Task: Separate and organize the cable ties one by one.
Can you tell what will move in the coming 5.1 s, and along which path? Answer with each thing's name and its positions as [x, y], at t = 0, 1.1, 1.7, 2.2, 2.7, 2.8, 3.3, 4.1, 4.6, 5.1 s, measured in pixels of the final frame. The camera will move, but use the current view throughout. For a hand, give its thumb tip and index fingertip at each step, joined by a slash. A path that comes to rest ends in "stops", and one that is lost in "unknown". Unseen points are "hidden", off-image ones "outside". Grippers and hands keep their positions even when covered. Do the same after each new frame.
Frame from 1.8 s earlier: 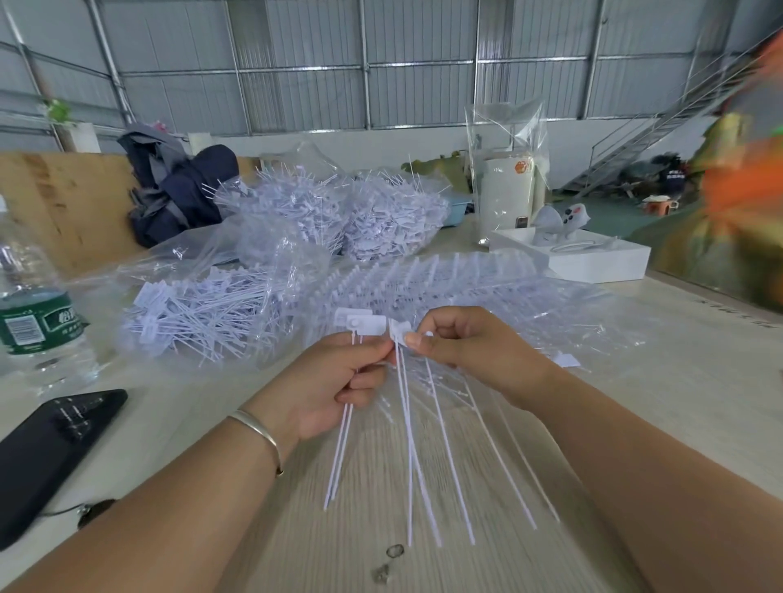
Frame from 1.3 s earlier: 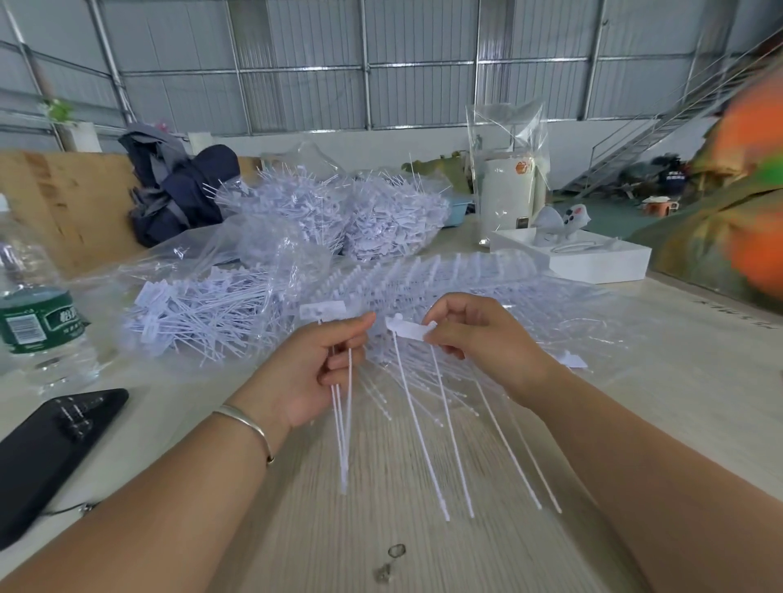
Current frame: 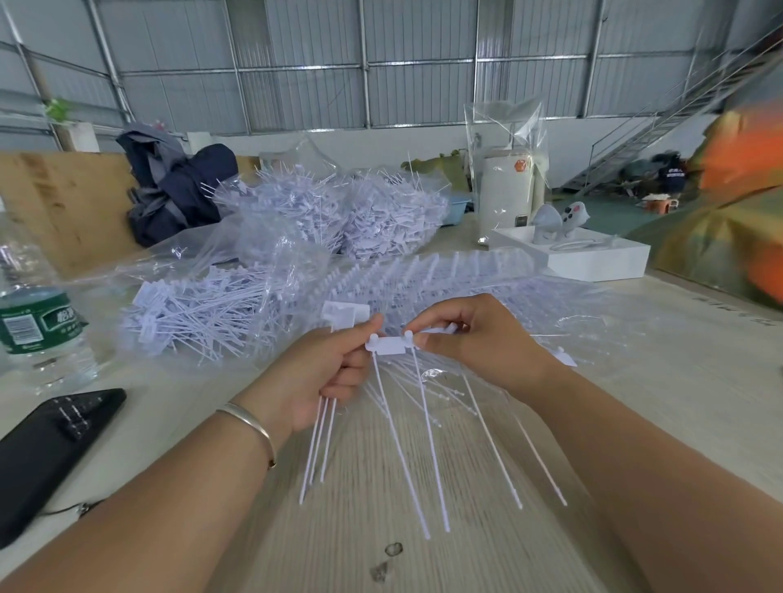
row of joined white cable ties: [438, 379] [449, 376] [454, 361] [439, 367] [441, 369] [444, 368] [440, 375] [467, 366] [447, 377] [430, 379]
bunch of separated white cable ties: [335, 367] [354, 366] [323, 363] [331, 355] [320, 363] [322, 362] [340, 356] [328, 360] stops
left hand: [387, 315]/[379, 333] [396, 331]/[391, 345] [376, 333]/[360, 335] [366, 299]/[360, 328] [379, 327]/[360, 336] [379, 327]/[361, 337] [391, 328]/[374, 344] [383, 340]/[362, 340] [361, 307]/[361, 334] [390, 327]/[379, 342]
right hand: [413, 333]/[407, 333] [404, 328]/[432, 354] [424, 306]/[421, 304] [412, 322]/[424, 330] [421, 321]/[441, 332] [421, 320]/[459, 334] [407, 323]/[436, 340] [426, 317]/[421, 317] [413, 329]/[427, 328] [407, 332]/[423, 326]

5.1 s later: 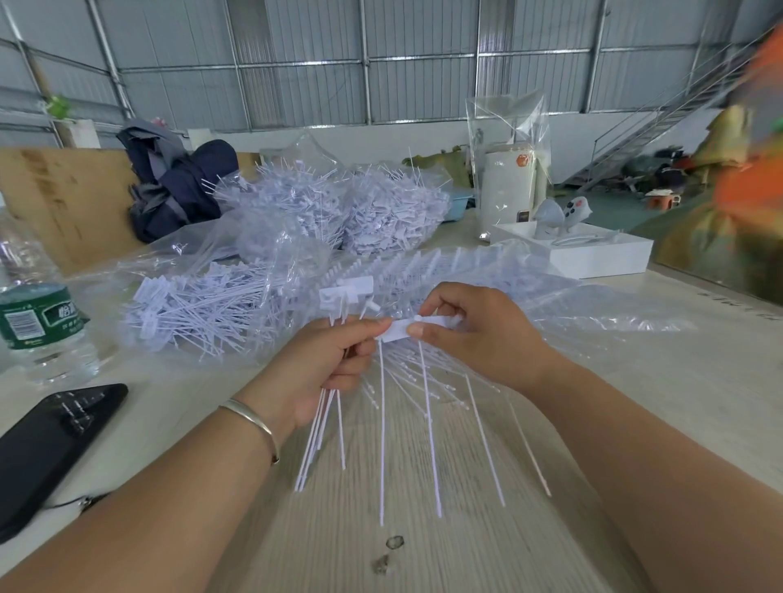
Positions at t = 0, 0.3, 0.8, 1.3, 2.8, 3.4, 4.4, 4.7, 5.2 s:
row of joined white cable ties: [431, 373] [454, 367] [450, 363] [452, 362] [433, 358] [433, 366] [462, 355] [445, 365] [412, 365]
bunch of separated white cable ties: [335, 355] [336, 355] [350, 350] [334, 351] [332, 352] [357, 347] [334, 353] [338, 356] [340, 349]
left hand: [391, 322]/[380, 337] [381, 324]/[373, 331] [402, 322]/[407, 335] [392, 324]/[373, 332] [382, 317]/[379, 327] [397, 335]/[398, 348] [397, 340]/[389, 339] [382, 307]/[365, 336] [404, 320]/[386, 338]
right hand: [408, 326]/[423, 321] [415, 314]/[449, 332] [408, 317]/[433, 353] [416, 323]/[411, 316] [419, 305]/[435, 315] [403, 316]/[421, 346] [429, 308]/[426, 309] [420, 323]/[424, 315] [417, 333]/[406, 317]

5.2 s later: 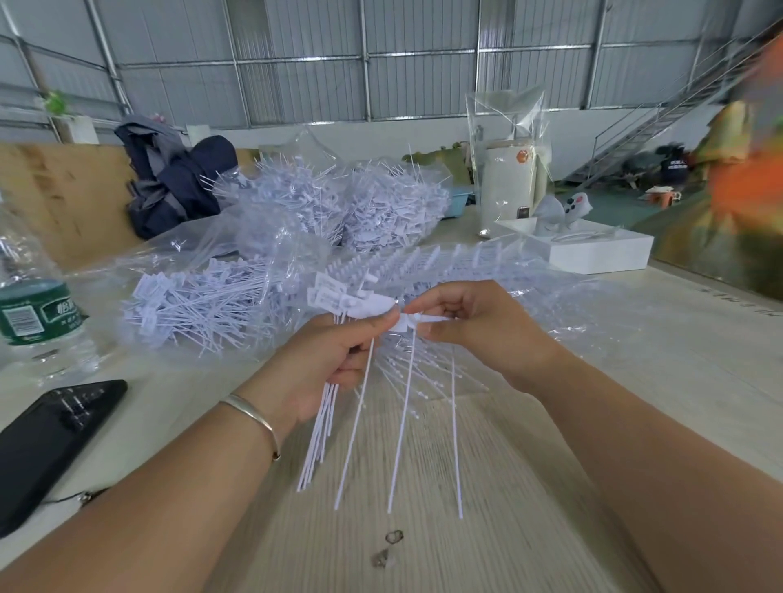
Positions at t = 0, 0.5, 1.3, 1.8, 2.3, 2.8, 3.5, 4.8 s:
row of joined white cable ties: [411, 361] [414, 355] [428, 357] [435, 349] [481, 365] [448, 361] [410, 351] [432, 344]
bunch of separated white cable ties: [339, 345] [330, 343] [346, 341] [340, 343] [371, 355] [353, 337] [347, 335] [370, 342]
left hand: [404, 316]/[385, 334] [392, 300]/[375, 326] [400, 321]/[394, 336] [398, 311]/[385, 324] [412, 380]/[391, 377] [403, 300]/[386, 339] [396, 317]/[377, 339] [407, 307]/[397, 332]
right hand: [417, 329]/[406, 313] [436, 317]/[421, 305] [420, 317]/[413, 310] [418, 309]/[416, 307] [441, 349]/[433, 359] [445, 325]/[424, 325] [427, 302]/[422, 307] [424, 302]/[427, 294]

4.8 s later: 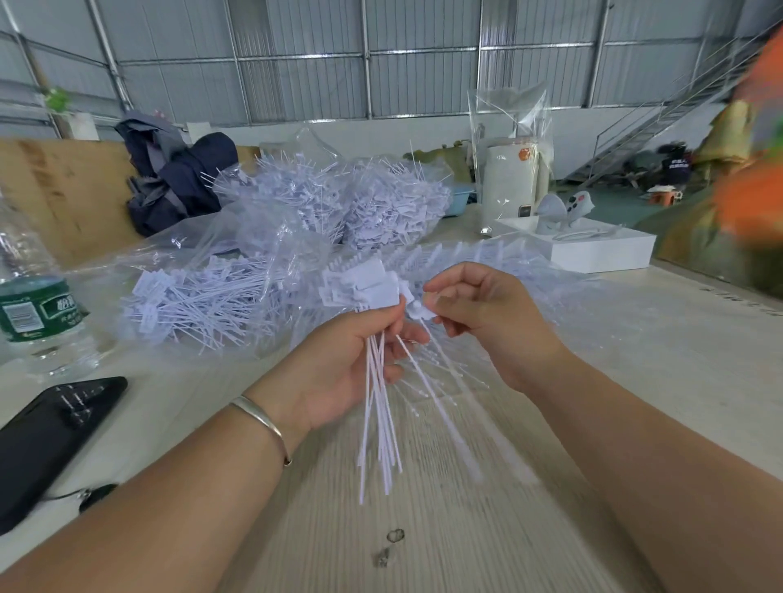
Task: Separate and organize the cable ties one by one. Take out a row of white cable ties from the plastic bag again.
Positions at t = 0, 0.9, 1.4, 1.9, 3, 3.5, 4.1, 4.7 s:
bunch of separated white cable ties: [372, 340] [345, 310] [334, 303] [347, 252] hidden hidden hidden hidden
clear plastic bag of loose cable ties: [220, 289] [220, 289] [220, 289] [220, 289] [198, 284] [205, 284] [216, 288] [216, 288]
left hand: [409, 304]/[399, 330] [398, 300]/[351, 298] [338, 251]/[349, 307] [353, 254]/[336, 305] [203, 304]/[218, 323] [224, 292]/[246, 316] [391, 336]/[367, 297] [331, 296]/[331, 317]
right hand: [426, 300]/[429, 292] [422, 273]/[399, 290] [380, 356]/[363, 376] [391, 299]/[407, 328] [279, 257]/[267, 251] [276, 251]/[276, 258] [421, 394]/[427, 410] [458, 350]/[434, 339]

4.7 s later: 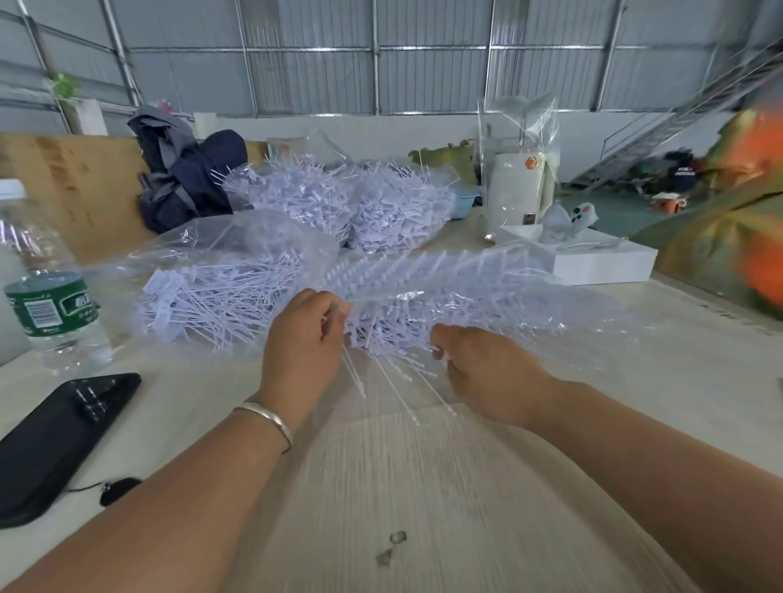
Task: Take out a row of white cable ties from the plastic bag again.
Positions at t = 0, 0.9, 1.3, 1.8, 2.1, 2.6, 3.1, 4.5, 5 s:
row of joined white cable ties: hidden [448, 370] [459, 389] [494, 412] [499, 433] [507, 376] [465, 341] [491, 360] [494, 366]
bunch of separated white cable ties: hidden hidden hidden hidden hidden hidden hidden [350, 373] [344, 390]
clear plastic bag of cable tie rows: [465, 300] [460, 301] [457, 309] [439, 312] stops
left hand: [340, 304]/[340, 323] [395, 345]/[393, 324] [391, 346]/[383, 306] [426, 418]/[416, 390] [421, 428]/[419, 413] [425, 353]/[381, 364] [372, 320]/[364, 334] [385, 318]/[361, 327] [372, 294]/[380, 334]
right hand: [461, 360]/[438, 348] [418, 372]/[438, 379] [430, 421]/[465, 409] [456, 388]/[447, 377] [464, 411]/[461, 394] [483, 329]/[480, 336] [465, 306]/[441, 299] [429, 326]/[429, 321] [427, 334]/[419, 330]

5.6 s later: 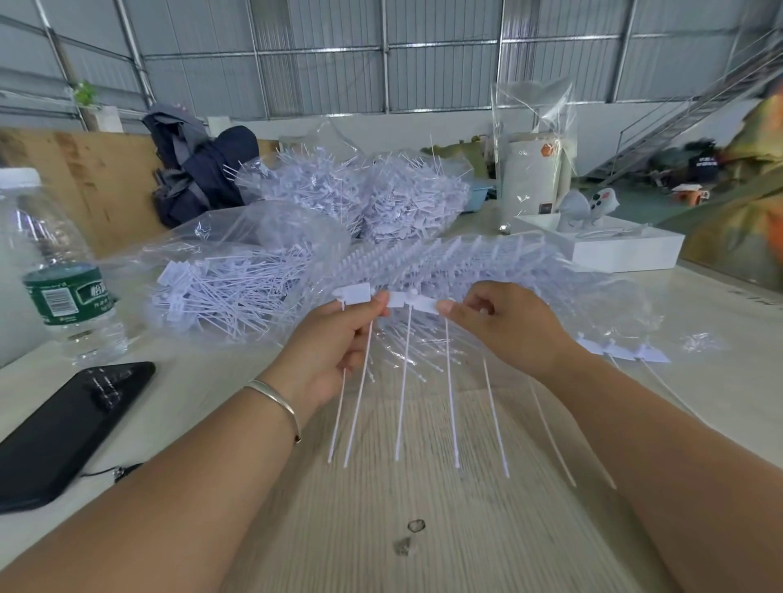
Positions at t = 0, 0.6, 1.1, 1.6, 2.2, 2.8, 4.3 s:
row of joined white cable ties: [489, 355] [486, 344] [479, 349] [478, 363] [474, 355] [478, 350] [469, 351]
bunch of separated white cable ties: [346, 342] [374, 356] [372, 355] [364, 346] [356, 342] [379, 341] [364, 335]
left hand: [387, 294]/[386, 312] [399, 285]/[403, 305] [383, 299]/[385, 310] [387, 282]/[403, 303] [398, 305]/[387, 320] [418, 310]/[418, 321] [391, 292]/[392, 308]
right hand: [437, 298]/[473, 322] [422, 289]/[453, 317] [422, 295]/[440, 313] [419, 321]/[436, 321] [437, 299]/[464, 311] [428, 302]/[450, 321] [442, 307]/[445, 302]

